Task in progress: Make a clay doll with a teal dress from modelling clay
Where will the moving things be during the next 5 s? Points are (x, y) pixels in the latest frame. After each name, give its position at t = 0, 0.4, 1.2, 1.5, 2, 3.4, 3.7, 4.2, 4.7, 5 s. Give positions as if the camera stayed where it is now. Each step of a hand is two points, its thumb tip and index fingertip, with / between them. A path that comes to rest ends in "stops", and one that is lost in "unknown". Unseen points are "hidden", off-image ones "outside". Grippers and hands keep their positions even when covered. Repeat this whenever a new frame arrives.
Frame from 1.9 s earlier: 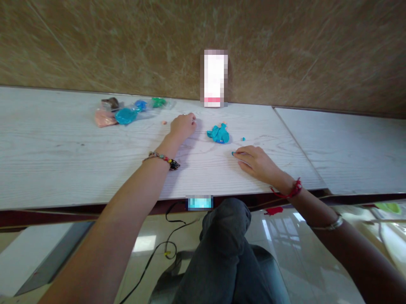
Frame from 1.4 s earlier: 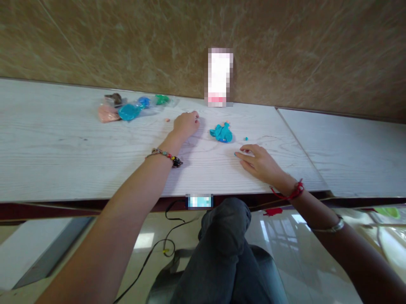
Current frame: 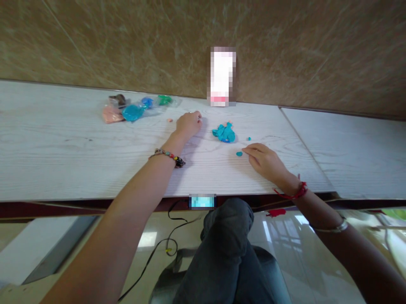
small teal clay piece: (239, 154) (238, 154) (238, 154) (238, 152) (239, 154) (242, 155) (242, 155) (237, 138) (229, 134) (228, 136)
left hand: (198, 122)/(200, 118) (198, 122)/(199, 118) (212, 119)/(215, 119) (226, 144)/(232, 146) (229, 159)/(230, 162) (214, 129)/(216, 130) (209, 127)/(212, 128) (211, 130)/(212, 131) (208, 129)/(211, 130) (207, 129)/(210, 130)
right hand: (250, 155)/(239, 153) (247, 157)/(235, 157) (246, 157)/(238, 157) (246, 157)/(237, 157) (247, 157)/(239, 157) (245, 151)/(241, 152) (244, 152)/(242, 153) (237, 135)/(236, 139) (229, 133)/(230, 139) (229, 133)/(230, 139)

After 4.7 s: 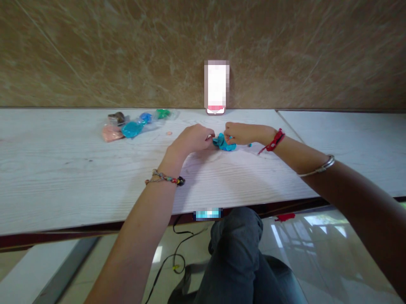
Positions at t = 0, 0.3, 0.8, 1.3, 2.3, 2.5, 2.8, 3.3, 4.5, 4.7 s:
right hand: (230, 141)/(231, 146) (230, 141)/(232, 147) (231, 139)/(226, 139) (243, 147)/(230, 146) (250, 145)/(246, 144) (248, 145)/(244, 144) (246, 145)/(240, 146) (246, 146)/(240, 146) (250, 146)/(246, 147) (250, 146)/(246, 147)

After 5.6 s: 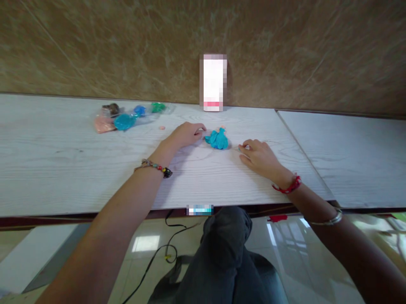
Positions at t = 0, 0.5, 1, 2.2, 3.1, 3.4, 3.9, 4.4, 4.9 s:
left hand: (201, 134)/(205, 132) (200, 134)/(205, 131) (202, 134)/(205, 131) (201, 134)/(205, 131) (202, 134)/(205, 131) (201, 134)/(205, 131) (212, 134)/(213, 134) (228, 155)/(232, 153) (228, 158)/(230, 156)
right hand: (241, 154)/(237, 150) (241, 151)/(237, 143) (244, 151)/(237, 152) (246, 154)/(235, 154) (248, 150)/(238, 151) (248, 152)/(237, 154) (242, 151)/(235, 152) stops

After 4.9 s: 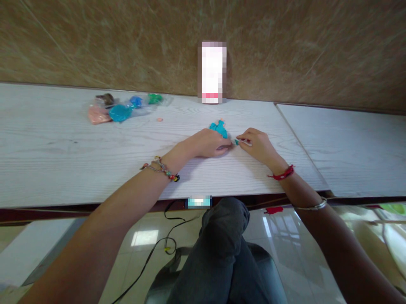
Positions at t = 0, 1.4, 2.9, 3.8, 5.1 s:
right hand: (239, 142)/(234, 141) (246, 146)/(237, 147) (247, 149)/(239, 150) (248, 146)/(236, 143) (245, 145)/(235, 146)

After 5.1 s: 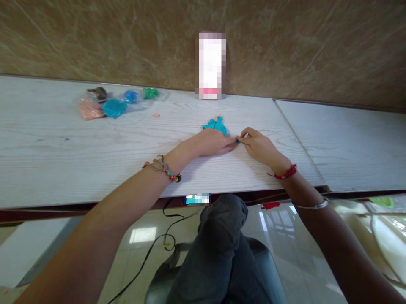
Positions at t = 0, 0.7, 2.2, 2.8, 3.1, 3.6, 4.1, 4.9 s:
right hand: (244, 142)/(234, 143) (251, 141)/(239, 140) (247, 142)/(233, 140) (246, 139)/(233, 140) (244, 139)/(235, 140) (244, 136)/(236, 134) (244, 139)/(233, 139) (248, 141)/(237, 141)

